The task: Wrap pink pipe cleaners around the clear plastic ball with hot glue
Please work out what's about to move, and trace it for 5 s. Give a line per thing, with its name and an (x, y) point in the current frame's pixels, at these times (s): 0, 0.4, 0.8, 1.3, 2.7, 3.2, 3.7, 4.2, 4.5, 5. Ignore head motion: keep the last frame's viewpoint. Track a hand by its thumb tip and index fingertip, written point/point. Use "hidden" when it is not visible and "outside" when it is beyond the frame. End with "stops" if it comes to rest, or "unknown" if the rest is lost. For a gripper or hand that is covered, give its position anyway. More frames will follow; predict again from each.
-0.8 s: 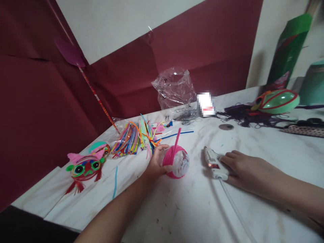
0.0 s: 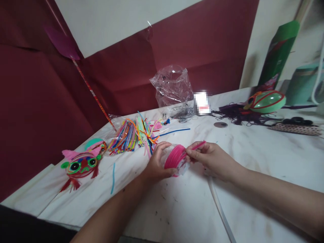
pink pipe cleaner: (192, 149) (192, 150) (191, 152) (189, 155) (185, 158) hidden hidden hidden hidden hidden
left hand: (178, 173)/(171, 146) (177, 167)/(169, 147) (177, 168)/(169, 148) (176, 168)/(169, 149) (180, 168)/(169, 149) (170, 160)/(163, 145) (171, 161)/(166, 146) (176, 165)/(170, 147) stops
right hand: (182, 151)/(188, 157) (182, 154)/(189, 161) (183, 152)/(190, 160) (183, 155)/(187, 160) (182, 161)/(186, 164) (187, 149)/(189, 148) (187, 156)/(184, 154) (189, 154)/(183, 151) (188, 157)/(189, 164) (188, 157)/(191, 164)

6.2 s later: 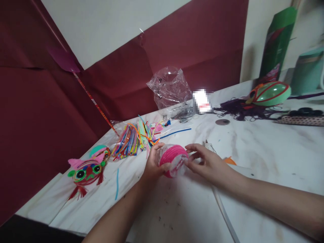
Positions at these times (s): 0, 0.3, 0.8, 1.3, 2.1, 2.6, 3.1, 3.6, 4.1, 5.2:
clear plastic ball wrapped in pink: (174, 161) (175, 162) (177, 163) (176, 164) (173, 163) (170, 159) stops
white hot glue gun: (211, 150) (211, 150) (211, 150) (211, 150) (211, 150) (212, 161) (218, 149) (199, 162) (201, 161) (201, 164)
left hand: (172, 166)/(164, 146) (174, 168)/(167, 148) (180, 171)/(170, 151) (181, 172)/(170, 150) (176, 166)/(167, 148) (166, 157)/(160, 145) (164, 155)/(159, 144) (165, 154)/(160, 144) stops
right hand: (186, 160)/(184, 152) (185, 165)/(180, 152) (185, 155)/(185, 154) (189, 161)/(191, 168) (188, 156)/(186, 158) (229, 168)/(227, 168) (220, 158)/(215, 161) (200, 170)/(195, 175) (201, 171)/(195, 176) (202, 172)/(196, 179)

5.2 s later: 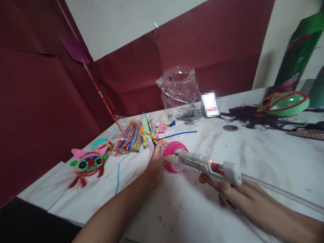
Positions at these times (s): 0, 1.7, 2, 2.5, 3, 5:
white hot glue gun: (213, 168) hidden (220, 166) (218, 168) (219, 167) (224, 165)

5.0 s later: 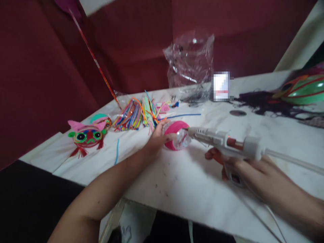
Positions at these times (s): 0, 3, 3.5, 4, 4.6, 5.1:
clear plastic ball wrapped in pink: (177, 136) (176, 135) (176, 135) (176, 135) (177, 136) (184, 140)
white hot glue gun: (229, 144) (227, 145) (226, 146) (217, 137) (213, 140) (218, 134)
left hand: (176, 135)/(169, 122) (176, 134)/(168, 122) (176, 134)/(168, 122) (172, 132)/(166, 122) (178, 136)/(168, 123) (188, 147)/(174, 126)
right hand: (222, 153)/(211, 162) (227, 150)/(220, 176) (224, 152)/(221, 178) (224, 143)/(223, 145) (224, 149)/(224, 150) (207, 155)/(189, 143)

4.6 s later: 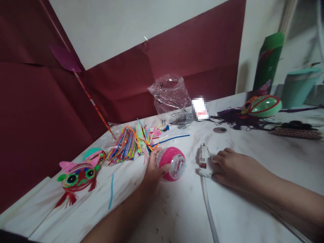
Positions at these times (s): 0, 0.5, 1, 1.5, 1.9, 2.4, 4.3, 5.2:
clear plastic ball wrapped in pink: (172, 163) (178, 168) (179, 169) (178, 169) (177, 169) (184, 173) (168, 164) (168, 164)
white hot glue gun: (206, 162) (207, 158) (207, 158) (207, 158) (207, 158) (207, 158) hidden (219, 154)
left hand: (171, 165)/(161, 150) (182, 175)/(168, 153) (184, 177)/(169, 154) (184, 177)/(169, 154) (182, 176)/(169, 155) (188, 183)/(175, 158) (167, 164)/(159, 151) (170, 168)/(161, 151)
right hand: (218, 170)/(219, 171) (200, 181)/(182, 171) (200, 183)/(184, 172) (200, 184)/(183, 172) (199, 186)/(181, 176) (194, 180)/(191, 159) unknown

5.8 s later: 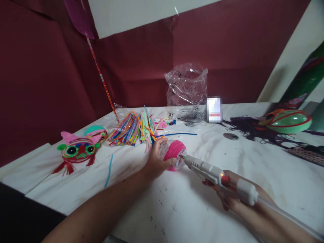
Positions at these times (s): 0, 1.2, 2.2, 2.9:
right hand: (217, 189)/(213, 191) (215, 185)/(208, 183) stops

